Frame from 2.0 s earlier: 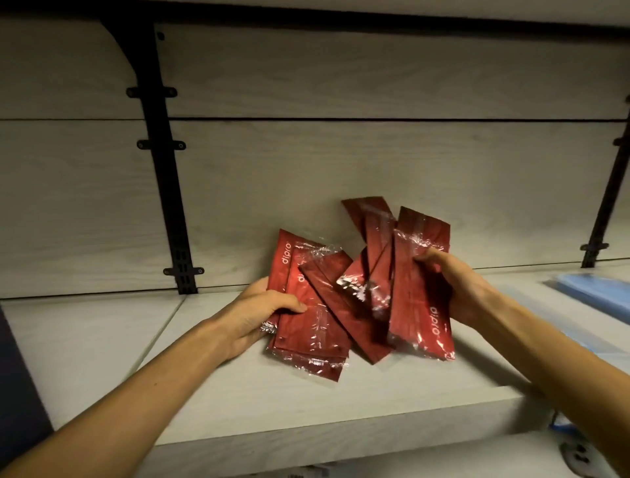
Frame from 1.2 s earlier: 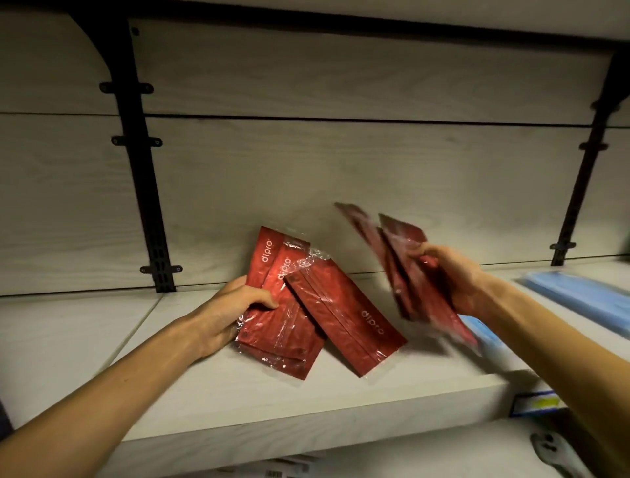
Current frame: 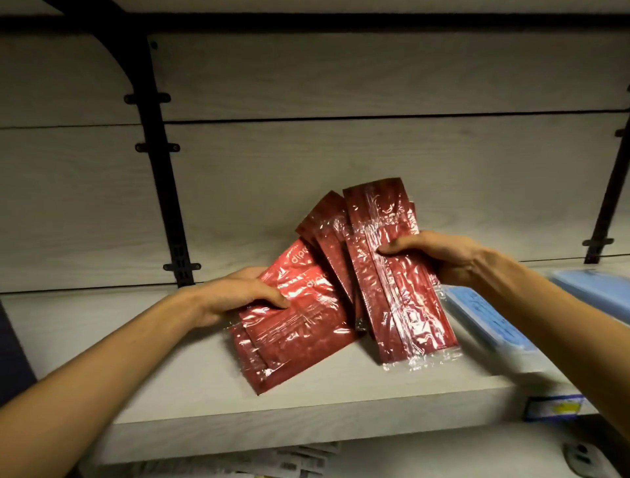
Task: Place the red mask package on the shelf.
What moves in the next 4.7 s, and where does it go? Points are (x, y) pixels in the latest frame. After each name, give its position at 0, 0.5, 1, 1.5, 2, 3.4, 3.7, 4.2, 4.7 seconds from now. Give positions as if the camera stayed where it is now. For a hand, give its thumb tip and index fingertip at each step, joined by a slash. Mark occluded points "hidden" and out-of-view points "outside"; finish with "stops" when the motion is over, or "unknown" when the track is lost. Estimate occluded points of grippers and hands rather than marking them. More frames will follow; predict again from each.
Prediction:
stack of red mask packages: (349, 288) (342, 295) (355, 269) (363, 277) (358, 259) (331, 315) (338, 296) (346, 310) (354, 301)
left hand: (290, 307)/(295, 292) (297, 285)/(298, 276) (273, 280)/(287, 271) (297, 299)/(305, 292) (278, 293)/(278, 280) (299, 300)/(290, 274) (300, 273)/(280, 248) (313, 300)/(293, 270) (317, 303)/(308, 278)
right hand: (382, 257)/(376, 257) (369, 278)/(366, 281) (393, 262)/(390, 266) (386, 255)/(388, 255) (376, 245)/(372, 231) (328, 297)/(327, 280) (328, 287)/(327, 268) (322, 299)/(326, 274) (416, 256)/(420, 242)

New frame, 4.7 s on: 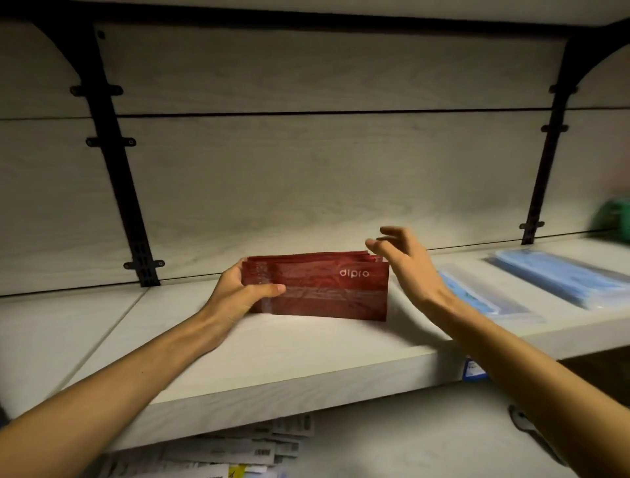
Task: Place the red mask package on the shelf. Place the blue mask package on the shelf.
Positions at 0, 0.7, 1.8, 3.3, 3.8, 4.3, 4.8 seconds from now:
stack of red mask packages: (317, 287) (305, 287) (310, 282) (343, 307) (340, 307) (333, 315) (332, 301)
left hand: (281, 291)/(273, 268) (274, 296)/(261, 265) (281, 288)/(273, 261) (318, 304)/(318, 308) (317, 298)/(308, 294) (321, 296)/(314, 278) (321, 273)/(305, 261)
right hand: (369, 241)/(375, 229) (339, 251)/(345, 243) (355, 281)/(352, 259) (360, 293)/(367, 305) (355, 284)/(375, 298) (337, 291)/(326, 276) (346, 270)/(333, 256)

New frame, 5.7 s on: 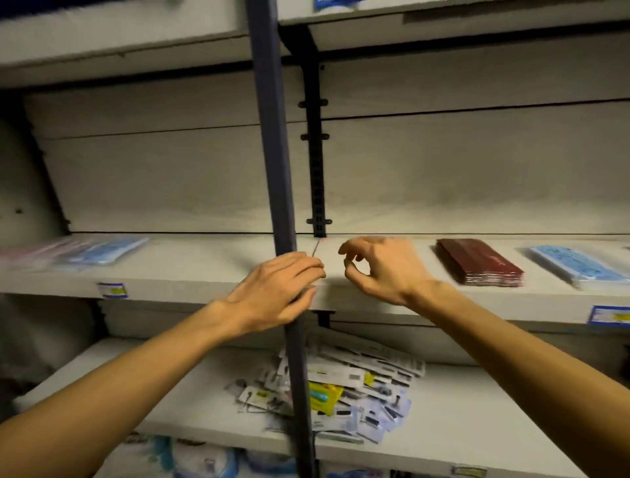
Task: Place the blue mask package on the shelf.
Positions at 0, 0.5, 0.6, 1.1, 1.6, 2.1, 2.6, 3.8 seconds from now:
stack of blue patterned mask packages: (105, 251) (105, 251) (105, 251) (105, 251) (106, 254) (116, 249) (155, 228) (172, 227)
left hand: (314, 292)/(323, 276) (139, 285)/(143, 276) (122, 279)/(124, 267) (83, 248)/(78, 245) (95, 243)/(94, 246) (101, 248)/(102, 246) (135, 224)/(139, 226) (142, 229)/(149, 234)
right hand: (347, 263)/(342, 254) (194, 288)/(196, 267) (180, 281)/(189, 261) (123, 239)/(132, 249) (126, 238)/(131, 245) (118, 238)/(130, 244) (165, 227)/(159, 226) (179, 226)/(174, 228)

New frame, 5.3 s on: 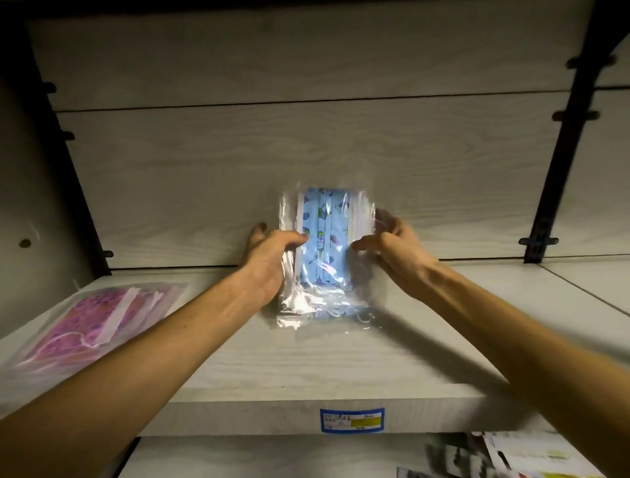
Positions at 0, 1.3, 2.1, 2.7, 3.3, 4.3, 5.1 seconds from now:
stack of blue patterned mask packages: (326, 254) (343, 274) (355, 288) (357, 288) (359, 297) stops
left hand: (307, 244)/(290, 232) (330, 263)/(325, 244) (327, 256)/(322, 242) (322, 249)/(319, 244) (329, 253)/(330, 248) (327, 252)/(328, 255) (317, 255)/(334, 256)
right hand: (357, 251)/(355, 216) (374, 236)/(384, 215) (380, 242)/(381, 234) (391, 245)/(390, 239) (372, 254)/(373, 243) (380, 264)/(383, 261) (370, 255)/(369, 248)

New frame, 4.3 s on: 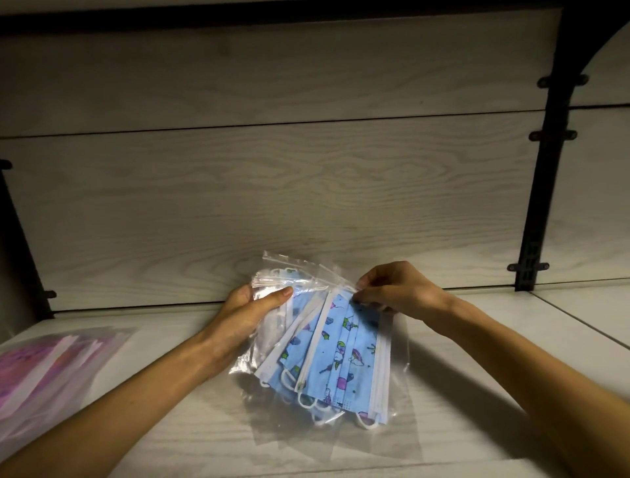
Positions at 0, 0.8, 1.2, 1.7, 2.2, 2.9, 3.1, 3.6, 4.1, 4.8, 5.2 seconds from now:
stack of blue patterned mask packages: (332, 345) (333, 342) (340, 339) (339, 336) (333, 328) (336, 322) (334, 319) (333, 318) (342, 292) (312, 274) (290, 267)
left hand: (292, 288)/(296, 291) (281, 293)/(301, 293) (295, 298)/(295, 281) (288, 279)/(283, 270) (284, 270)/(281, 261) (283, 276)/(289, 275) (290, 286)/(284, 279) (276, 269)/(296, 273) (252, 250)/(291, 269) (292, 280)/(303, 262) (286, 281)/(287, 260)
right hand: (356, 299)/(359, 295) (344, 290)/(343, 282) (358, 287)/(359, 274) (371, 282)/(370, 283) (358, 275)/(350, 257) (372, 269)/(371, 266) (365, 262)/(362, 256) (375, 271)/(376, 265) (421, 258)/(414, 252) (358, 295)/(354, 296) (355, 278)/(399, 248)

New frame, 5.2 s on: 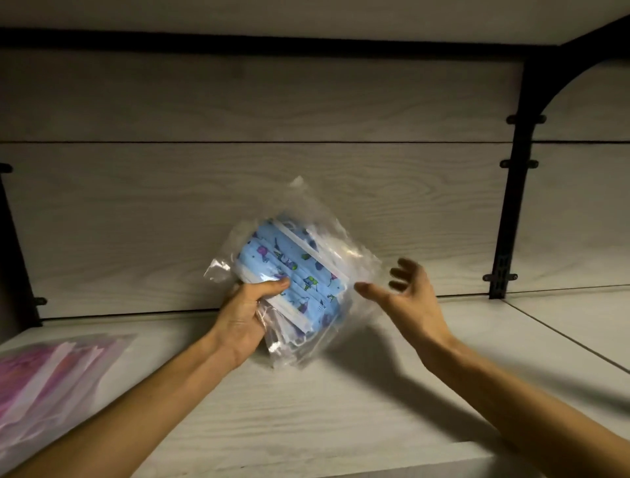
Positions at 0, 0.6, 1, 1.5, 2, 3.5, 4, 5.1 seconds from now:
stack of blue patterned mask packages: (293, 274) (339, 294) (340, 297) (330, 268) (348, 261) (351, 304) (351, 307) (367, 296)
left hand: (291, 287)/(290, 268) (321, 281)/(309, 259) (341, 285)/(327, 274) (318, 251)/(327, 250) (302, 296)/(296, 275) (322, 289)/(312, 282) (324, 313)/(315, 294) (334, 297)/(333, 274)
right hand: (354, 285)/(392, 258) (365, 301)/(368, 286) (355, 311)/(361, 289) (358, 293)/(346, 287) (390, 267)/(394, 252) (388, 296)/(391, 293) (398, 319)/(393, 299) (391, 283)/(384, 223)

